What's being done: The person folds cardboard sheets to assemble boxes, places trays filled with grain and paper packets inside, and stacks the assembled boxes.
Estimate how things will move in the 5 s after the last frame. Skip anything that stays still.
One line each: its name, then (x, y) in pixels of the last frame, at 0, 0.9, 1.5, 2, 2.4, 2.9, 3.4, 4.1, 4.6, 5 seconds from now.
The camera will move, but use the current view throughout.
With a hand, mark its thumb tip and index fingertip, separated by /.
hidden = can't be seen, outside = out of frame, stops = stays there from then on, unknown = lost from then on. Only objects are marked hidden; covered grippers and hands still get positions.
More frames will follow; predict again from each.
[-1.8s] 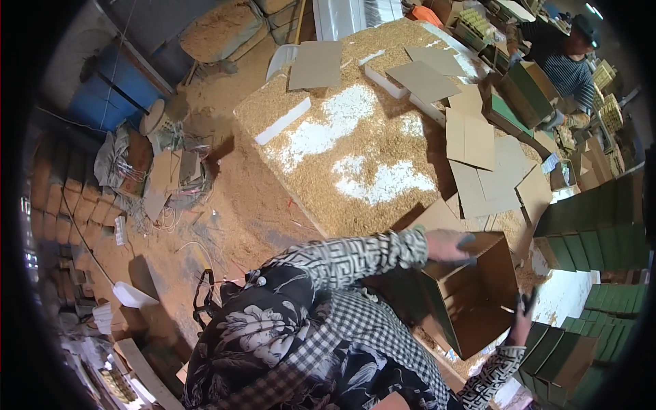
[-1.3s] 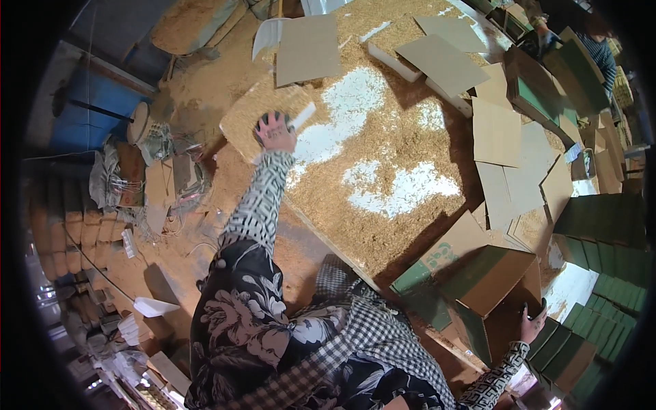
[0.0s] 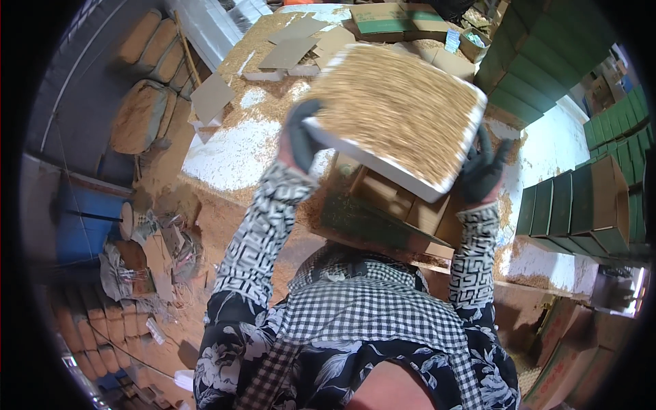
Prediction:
green and brown cardboard box: (395, 210) (395, 210) (404, 173) (448, 191) (448, 191) (448, 191) (448, 191) (448, 191) (432, 187) (600, 161)
white foam tray of grain: (395, 118) (419, 176) (414, 192) (414, 192) (414, 192) (414, 192) hidden hidden hidden hidden
brown cardboard sheet: (211, 98) (211, 98) (223, 91) (310, 100) (347, 129) (402, 147) (421, 161) (428, 187) (414, 188) hidden
brown cardboard sheet: hidden hidden hidden hidden hidden (431, 100) (473, 132) (459, 128) stops
small paper packet: hidden hidden hidden (469, 254) (491, 224) (423, 192) hidden hidden hidden hidden
left hand: (313, 105)/(325, 102) (353, 159)/(363, 153) (222, 124)/(218, 122) (283, 117)/(279, 105) (317, 139)/(316, 122) (359, 167)/(380, 153) (390, 171)/(392, 163) (392, 199)/(406, 195) (383, 173)/(376, 143) (532, 133)/(540, 128)
right hand: (504, 145)/(474, 125) (482, 180)/(476, 177) (475, 183)/(489, 166) (479, 254)/(492, 242) (492, 228)/(497, 214) (449, 146)/(461, 107) (525, 140)/(536, 138) (453, 224)/(455, 214) (451, 221)/(471, 210) (626, 241)/(633, 217)

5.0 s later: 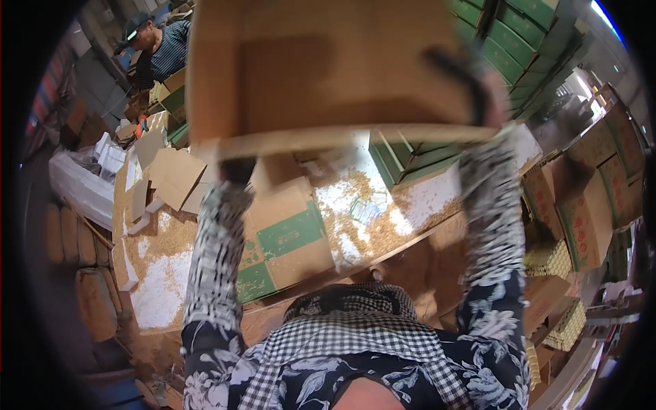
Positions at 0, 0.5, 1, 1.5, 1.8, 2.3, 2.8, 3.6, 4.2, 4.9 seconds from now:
green and brown cardboard box: (338, 72) (466, 80) (459, 69) stops
green and brown cardboard box: (282, 241) (282, 241) (269, 235) (213, 213) (206, 219) (256, 240) (236, 257) (303, 233) (285, 234) (260, 234)
white foam tray of grain: (125, 264) (125, 264) (125, 264) (125, 264) (125, 264) (125, 264) (125, 264) (123, 253) (189, 266) (161, 211)
left hand: (272, 124)/(286, 109) (435, 159)/(429, 130) (228, 213)/(208, 215) (169, 221)/(173, 213) (165, 212)/(172, 207) (262, 316)/(260, 269) (197, 283)/(201, 262) (143, 264)/(132, 267) (183, 290)/(178, 291) (143, 233)/(153, 228)
right hand: (474, 91)/(467, 62) (523, 101)/(521, 103) (446, 154)/(448, 135) (330, 164)/(322, 162) (303, 171)/(300, 158) (279, 191)/(278, 161) (287, 235)/(277, 206) (322, 195)/(312, 163) (295, 196)/(286, 166) (241, 158)/(236, 161)

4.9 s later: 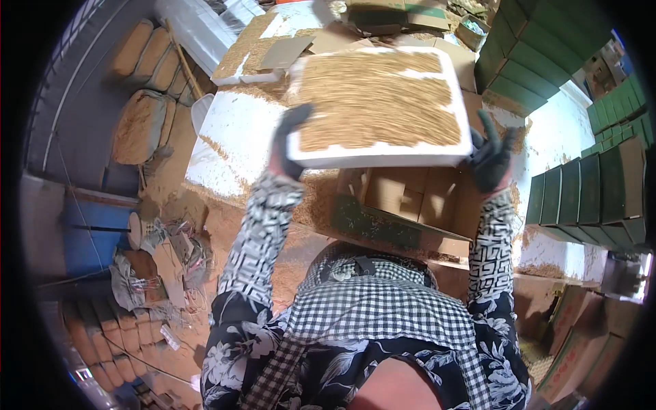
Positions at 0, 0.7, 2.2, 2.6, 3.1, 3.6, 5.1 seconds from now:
green and brown cardboard box: (410, 205) (410, 205) (410, 205) (410, 205) (410, 205) (476, 187) (639, 182)
green and brown cardboard box: (354, 220) (354, 220) (354, 220) (354, 220) (354, 220) (354, 220) (422, 199)
white foam tray of grain: (379, 106) (423, 176) (485, 218) (485, 218) hidden hidden hidden
brown cardboard sheet: (287, 51) (287, 51) (346, 94) (455, 173) (453, 192) hidden hidden
left hand: (299, 110)/(310, 109) (364, 152)/(362, 143) (281, 189)/(271, 168) (403, 194)/(401, 166) (379, 165)/(362, 124) (409, 162)/(403, 151) (361, 155)/(337, 154)
right hand: (514, 131)/(478, 115) (476, 192)/(498, 168) (531, 218)/(537, 201) (545, 187)/(554, 172) (508, 214)/(506, 200) (483, 193)/(500, 171) (473, 190)/(488, 193)

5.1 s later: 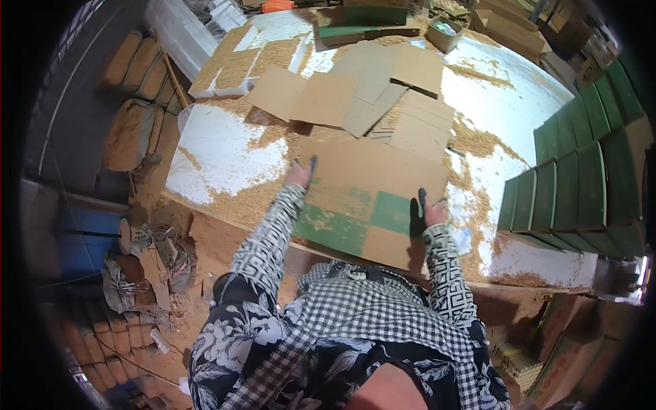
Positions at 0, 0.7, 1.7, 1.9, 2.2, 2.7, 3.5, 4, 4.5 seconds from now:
green and brown cardboard box: (369, 203) (325, 168) (367, 180) (369, 197) (377, 211) (369, 213) (333, 183) stops
white foam tray of grain: (277, 57) (277, 57) (277, 57) (277, 57) (281, 62) (294, 78) (201, 105) (357, 145) (341, 185)
left hand: (310, 160)/(291, 160) (245, 122)/(259, 115) (323, 174)/(312, 139) (316, 164)/(318, 148) (261, 104)/(249, 105) (274, 107)/(263, 106) (190, 127)/(179, 120) (304, 130)/(319, 123) (292, 144)/(296, 142)
right hand: (425, 194)/(446, 198) (410, 209)/(432, 182) (454, 173)/(444, 169) (437, 174)/(452, 154) (425, 187)/(440, 157) (425, 189)/(441, 158) (378, 165)/(383, 136) (445, 167)/(439, 155) (394, 204)/(420, 183)

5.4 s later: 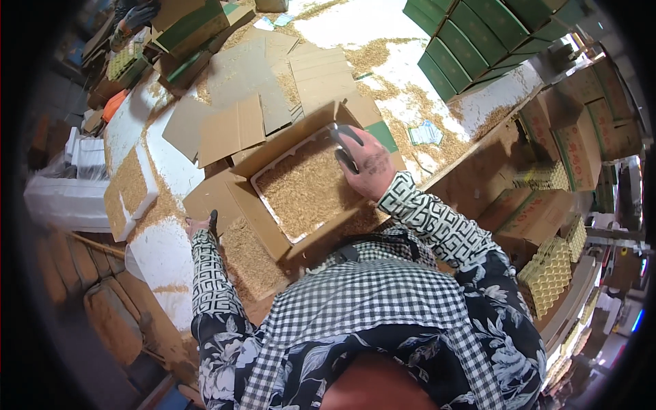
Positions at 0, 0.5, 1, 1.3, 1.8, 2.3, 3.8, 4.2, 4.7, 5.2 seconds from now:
green and brown cardboard box: (302, 184) (302, 184) (302, 184) (302, 184) (302, 184) (302, 184) (302, 184) (302, 184) (287, 201) hidden
brown cardboard sheet: (213, 200) (180, 276) (163, 239) (268, 188) (287, 199) (286, 197) (289, 199) (287, 209) (287, 209) hidden
brown cardboard sheet: hidden hidden hidden hidden hidden hidden (276, 5) (248, 97) stops
small paper packet: (424, 133) (405, 129) (366, 128) hidden hidden hidden hidden hidden hidden hidden
left hand: (210, 221)/(186, 223) (177, 309)/(165, 319) (170, 295)/(156, 285) (245, 213)/(213, 198) (221, 242)/(209, 230) (269, 207)/(239, 199) (267, 218)/(235, 203) (239, 251)/(236, 240) (262, 227)/(259, 221) outside
right hand: (343, 159)/(340, 135) (408, 137)/(406, 121) (363, 138)/(350, 122) (332, 134)/(321, 115) (350, 142)/(334, 125) (313, 206)/(294, 177) (343, 6)/outside (343, 139)/(334, 133) (327, 189)/(332, 155) unknown

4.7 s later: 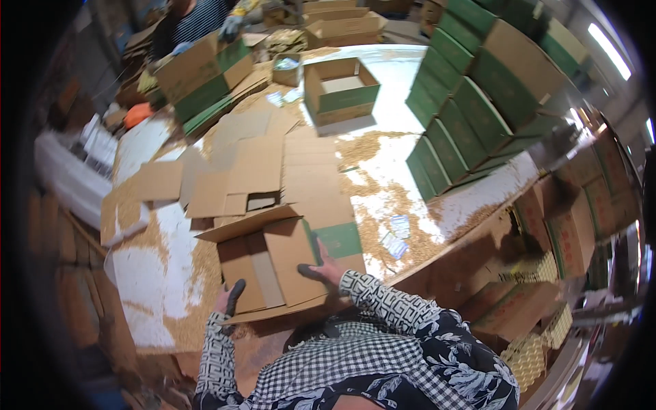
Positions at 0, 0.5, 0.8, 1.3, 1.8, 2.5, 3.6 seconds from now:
green and brown cardboard box: (518, 77) (518, 77) (527, 81) (516, 96) (493, 88) stops
green and brown cardboard box: (266, 266) (601, 67) (592, 54) (518, 38) (512, 63) (512, 63) hidden
green and brown cardboard box: (330, 236) (330, 236) (330, 236) (330, 236) (292, 251) (259, 228) (296, 269)
left hand: (241, 281)/(240, 276) (471, 98)/(461, 71) (522, 125)/(522, 83) (508, 125)/(505, 89) (213, 252)/(200, 263) (155, 250)/(171, 230) (274, 288)/(238, 269)
right hand: (304, 266)/(316, 237) (618, 79)/(612, 66) (600, 92)/(599, 89) (567, 106)/(566, 101) (375, 207)/(384, 194) (366, 178)/(358, 174) (360, 276)/(332, 253)

